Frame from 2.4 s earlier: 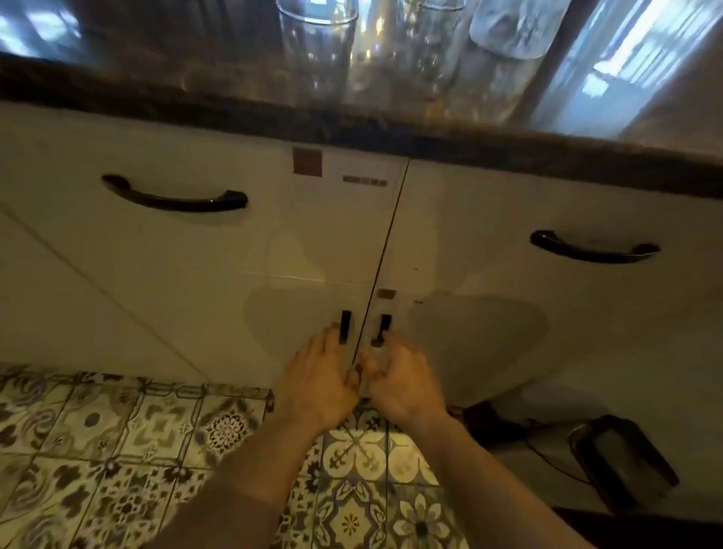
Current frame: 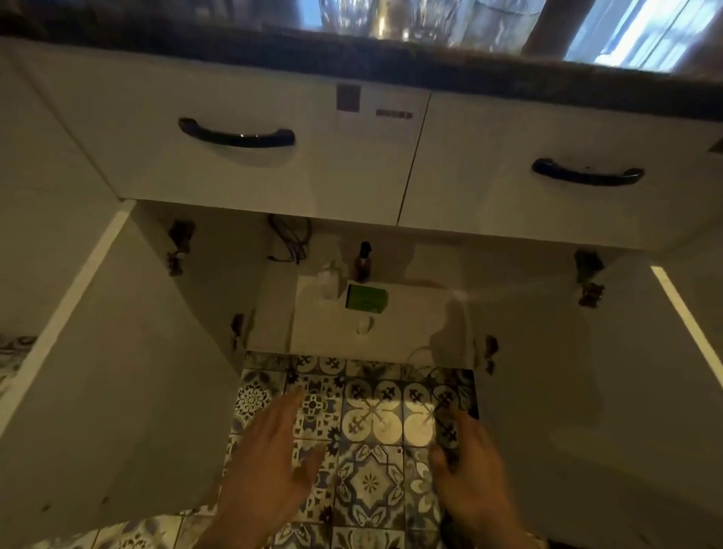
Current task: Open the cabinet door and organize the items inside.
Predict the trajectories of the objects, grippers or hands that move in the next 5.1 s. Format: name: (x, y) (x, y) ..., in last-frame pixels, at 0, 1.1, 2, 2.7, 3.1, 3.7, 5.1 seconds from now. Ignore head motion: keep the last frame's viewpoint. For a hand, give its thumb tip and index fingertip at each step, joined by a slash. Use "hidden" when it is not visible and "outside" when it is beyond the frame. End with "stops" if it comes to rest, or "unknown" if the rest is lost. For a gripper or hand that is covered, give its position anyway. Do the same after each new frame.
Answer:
white pump bottle: (329, 282) (329, 282) (329, 283) (298, 277) (274, 276) stops
small white bottle: (364, 325) (364, 325) (361, 326) (350, 320) (337, 316) (318, 313) (276, 296)
green tin with black lid: (366, 299) (366, 299) (366, 299) (366, 299) (366, 299) (366, 299) (334, 305)
left hand: (325, 440)/(301, 382) (353, 355)/(345, 328) (335, 289)/(309, 264) (308, 278)/(288, 262) (283, 279)/(261, 263) (326, 327)/(319, 302) (319, 315)/(309, 297)
right hand: (433, 444)/(451, 404) (371, 359)/(377, 340) (356, 331)/(364, 308) (347, 320)/(351, 303) (333, 320)/(337, 304) (313, 315)/(316, 303) (340, 313)/(345, 288)

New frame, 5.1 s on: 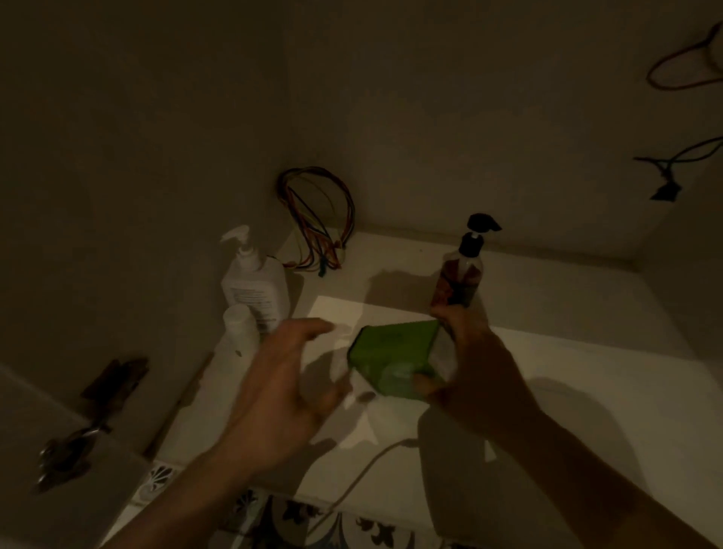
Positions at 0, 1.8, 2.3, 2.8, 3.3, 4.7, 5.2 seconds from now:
green tin with black lid: (398, 358) (250, 355) (245, 353) (240, 350) (243, 341) stops
red bottle with black pump: (460, 275) (460, 275) (460, 275) (461, 288) (462, 296) (192, 397) (196, 383)
left hand: (354, 384)/(331, 326) (236, 368)/(249, 307) unknown
right hand: (413, 383)/(428, 314) (363, 316)/(379, 305) (444, 291)/(491, 260) (453, 269)/(478, 264) (453, 282)/(486, 279) (313, 346)/(312, 359) (355, 352)/(352, 367)

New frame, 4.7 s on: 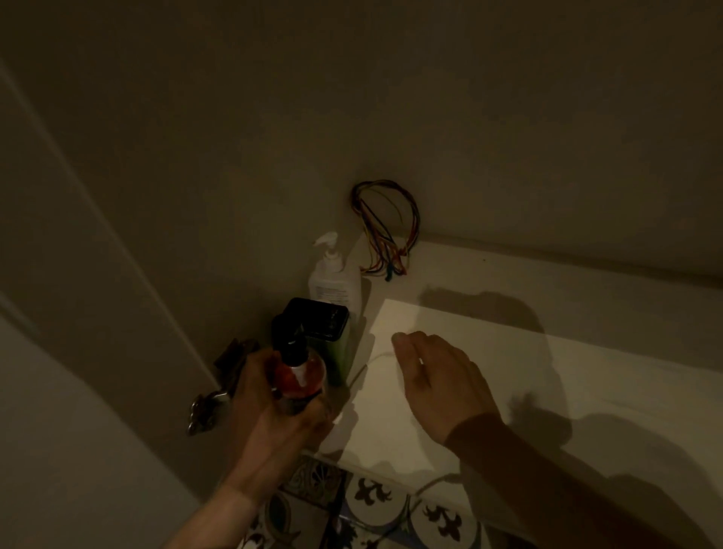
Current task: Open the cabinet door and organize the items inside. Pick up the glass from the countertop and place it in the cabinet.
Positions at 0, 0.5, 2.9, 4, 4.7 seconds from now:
left hand: (331, 406)/(296, 357) (322, 391)/(293, 347) unknown
right hand: (403, 338)/(394, 352) (438, 347)/(428, 363) unknown

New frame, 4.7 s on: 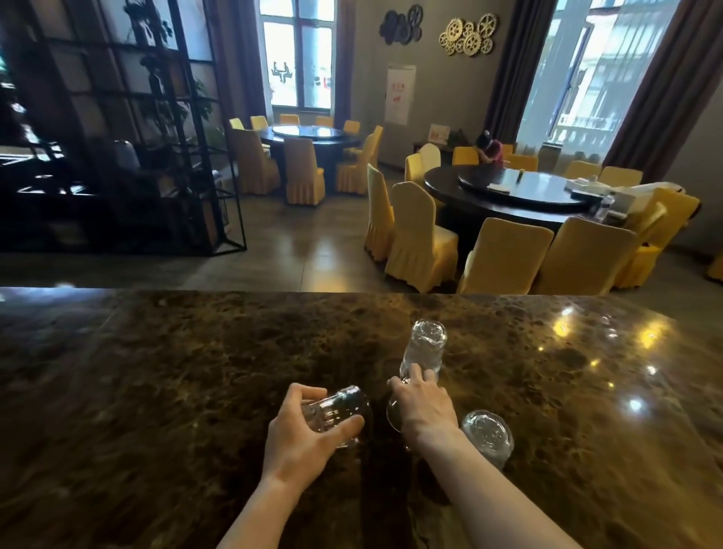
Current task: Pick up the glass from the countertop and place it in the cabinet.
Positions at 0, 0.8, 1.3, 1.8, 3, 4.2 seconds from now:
short clear glass: (337, 414) (352, 456) (350, 472) (350, 480) (354, 482) hidden
short clear glass: (396, 410) (395, 409) (374, 371) (349, 388) (344, 409) hidden
tall textured glass: (486, 439) (486, 439) (486, 439) (486, 439) (486, 439) (457, 468)
left hand: (364, 427)/(328, 394) (383, 475)/(339, 409) (379, 509)/(348, 435) (381, 514)/(344, 439) (395, 525)/(344, 423) (450, 362)/(441, 319)
right hand: (405, 410)/(394, 379) (414, 409)/(397, 372) (358, 389)/(394, 355) (333, 421)/(356, 369) (345, 445)/(351, 376) (457, 443)/(443, 420)

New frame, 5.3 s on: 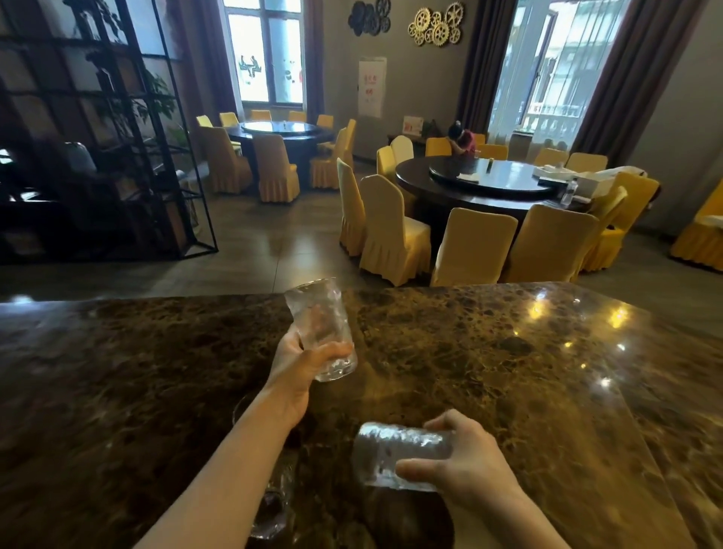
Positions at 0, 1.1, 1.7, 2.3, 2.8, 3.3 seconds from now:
tall textured glass: (322, 329) (351, 382) (347, 387) stops
tall textured glass: (401, 457) (353, 466) (349, 468) (345, 468) stops
left hand: (354, 350)/(332, 317) (369, 414)/(345, 351) (364, 418)/(341, 357) (364, 421)/(339, 356) (290, 388)/(270, 340) (217, 451)/(204, 397)
right hand: (388, 469)/(422, 432) (314, 510)/(346, 431) (313, 519)/(343, 435) (316, 523)/(340, 434) outside/(382, 474) outside/(284, 497)

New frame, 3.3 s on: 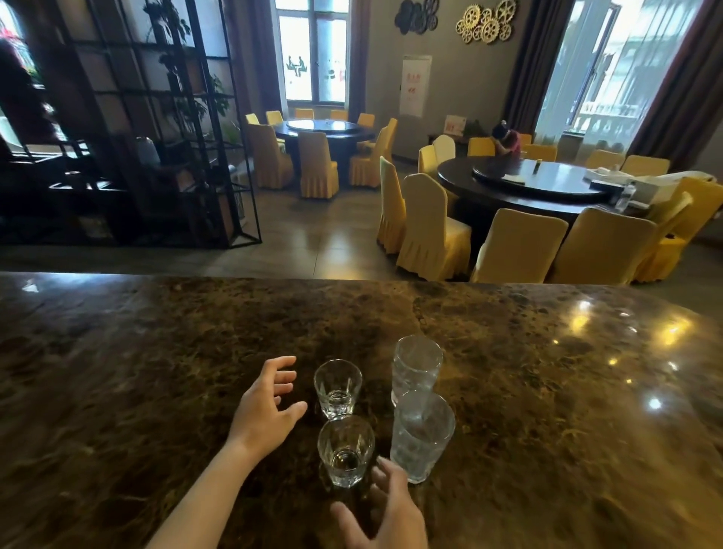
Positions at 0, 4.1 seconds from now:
short clear glass: (346, 451) outside
short clear glass: (338, 388) outside
left hand: (306, 406)/(294, 360) outside/(342, 536)
right hand: (322, 503)/(368, 449) outside

